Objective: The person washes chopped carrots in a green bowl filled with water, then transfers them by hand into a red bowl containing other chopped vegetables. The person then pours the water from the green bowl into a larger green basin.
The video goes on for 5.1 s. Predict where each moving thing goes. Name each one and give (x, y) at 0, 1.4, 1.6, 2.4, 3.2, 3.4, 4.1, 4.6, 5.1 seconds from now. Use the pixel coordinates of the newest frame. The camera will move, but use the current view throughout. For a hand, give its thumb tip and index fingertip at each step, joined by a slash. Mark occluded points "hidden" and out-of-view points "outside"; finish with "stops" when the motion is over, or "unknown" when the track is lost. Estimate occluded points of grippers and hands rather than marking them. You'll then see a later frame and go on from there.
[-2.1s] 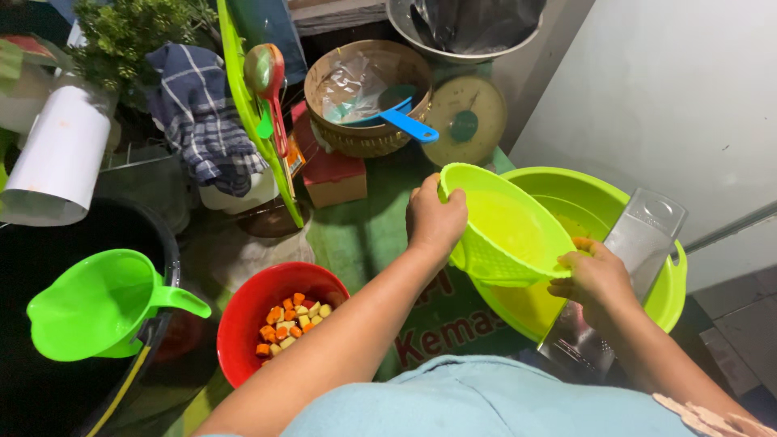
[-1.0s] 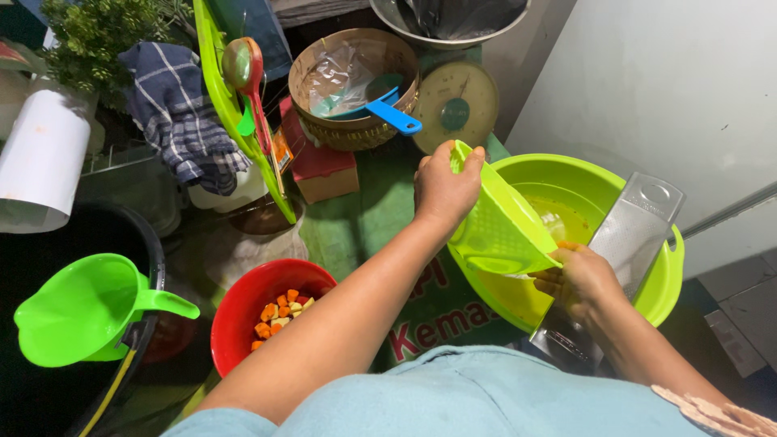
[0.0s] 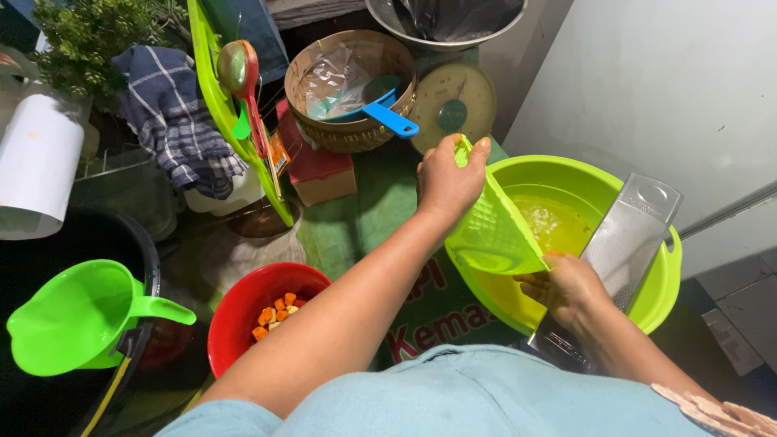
small green scalloped bowl: (494, 221) (536, 192) (524, 189) (409, 233) (402, 227) (402, 226) (379, 232) (389, 237) (414, 257)
left hand: (487, 143)/(458, 137) (525, 155)/(505, 133) (505, 162)/(483, 144) (335, 228)/(350, 241) (347, 252)/(339, 239) (350, 255)/(341, 239) (338, 256)/(333, 242) (346, 270)/(339, 249) (291, 313)/(283, 298)
right hand: (535, 258)/(525, 257) (521, 247)/(505, 248) (526, 249)/(517, 250) (471, 247)/(474, 237) (464, 240)/(464, 235) (460, 246)/(460, 240) (422, 267)/(434, 242) (430, 273)/(443, 256) (459, 293)/(473, 277)

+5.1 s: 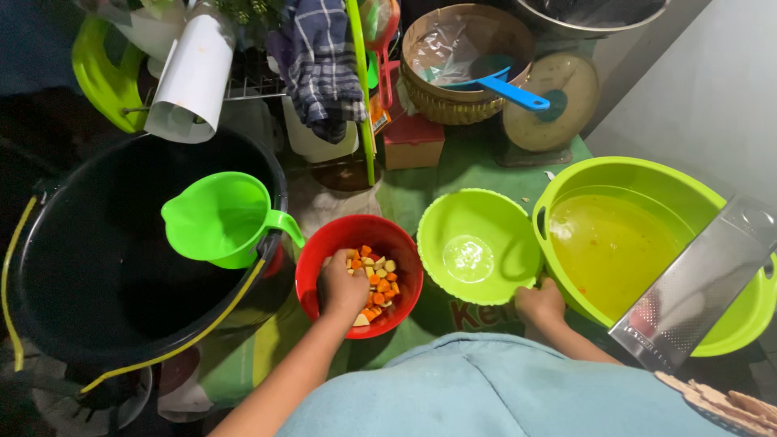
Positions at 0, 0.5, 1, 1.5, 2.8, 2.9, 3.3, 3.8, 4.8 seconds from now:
flat metal grater: (701, 284) (701, 284) (701, 284) (701, 284) (688, 290) (683, 289) (605, 258) (488, 272) (478, 263)
left hand: (360, 272)/(352, 257) (396, 338)/(386, 296) (363, 336)/(364, 338) (363, 330)/(362, 329) (670, 307)/(636, 279) (666, 308)/(632, 277) (598, 271)/(583, 265) (463, 283)/(456, 267) (472, 280)/(468, 267)
right hand: (522, 288)/(536, 276) (433, 304)/(425, 286) (399, 331)/(392, 325) (401, 323)/(389, 313) (689, 298)/(680, 297) (689, 299)/(682, 293) (634, 273)/(622, 254) (525, 284)/(516, 251) (505, 291)/(502, 268)

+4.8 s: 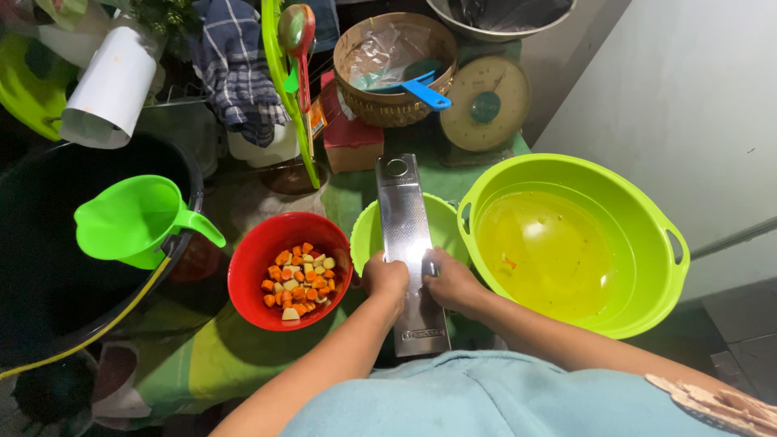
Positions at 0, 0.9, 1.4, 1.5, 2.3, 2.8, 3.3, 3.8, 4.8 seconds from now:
left hand: (396, 267)/(396, 256) (532, 265)/(502, 222) (519, 283)/(496, 245) (520, 284)/(497, 245) (513, 289)/(496, 254) (518, 294)/(498, 261) (541, 311)/(510, 276) (541, 326)/(508, 289) (470, 225)/(448, 221)
right hand: (425, 276)/(425, 255) (564, 278)/(563, 246) (564, 305)/(567, 294) (569, 302)/(571, 294) (563, 302)/(564, 305) (572, 314)/(570, 319) (579, 315)/(576, 319) (584, 322)/(578, 322) (656, 247)/(678, 217)

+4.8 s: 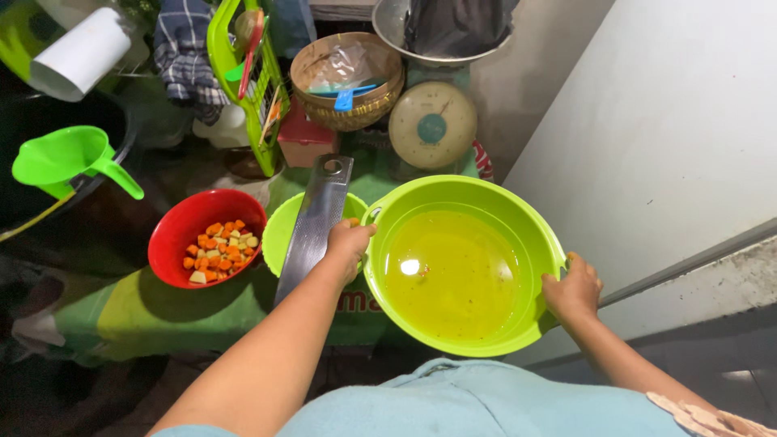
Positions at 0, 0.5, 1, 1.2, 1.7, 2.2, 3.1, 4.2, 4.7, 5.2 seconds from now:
large green basin with handles: (464, 265) (466, 267) (463, 253) (462, 247) (458, 237) (465, 232) (455, 239) (464, 245) (464, 247) (463, 259)
left hand: (374, 225)/(362, 221) (376, 220)/(374, 224) (378, 215)/(375, 222) (376, 211)/(370, 219) (360, 221)/(344, 215) (353, 223)/(344, 218) (374, 204)/(364, 204) (368, 220)/(372, 226) (369, 242)/(371, 248) (362, 259)/(365, 257)
right hand: (547, 279)/(572, 256) (559, 275)/(566, 260) (555, 256)/(561, 237) (552, 248)/(560, 229) (537, 233)/(551, 210) (481, 249)/(492, 224) (536, 251)/(558, 238) (548, 218)/(544, 220) (548, 213)/(544, 215) (551, 223)/(546, 224)

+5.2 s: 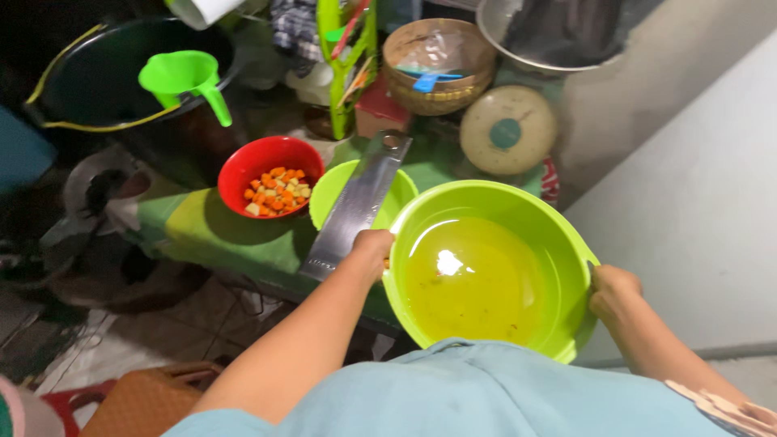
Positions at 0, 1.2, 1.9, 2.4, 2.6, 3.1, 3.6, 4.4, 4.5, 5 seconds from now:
large green basin with handles: (490, 272) (464, 315) (503, 377) outside outside outside outside outside outside outside
left hand: (394, 239)/(397, 239) (386, 233)/(389, 240) (417, 287)/(420, 292) (430, 374)/(438, 382) (424, 403)/(433, 411) outside outside outside outside outside
right hand: (596, 268)/(591, 268) (593, 359)/(586, 354) (646, 434)/(635, 426) outside outside outside outside outside outside outside

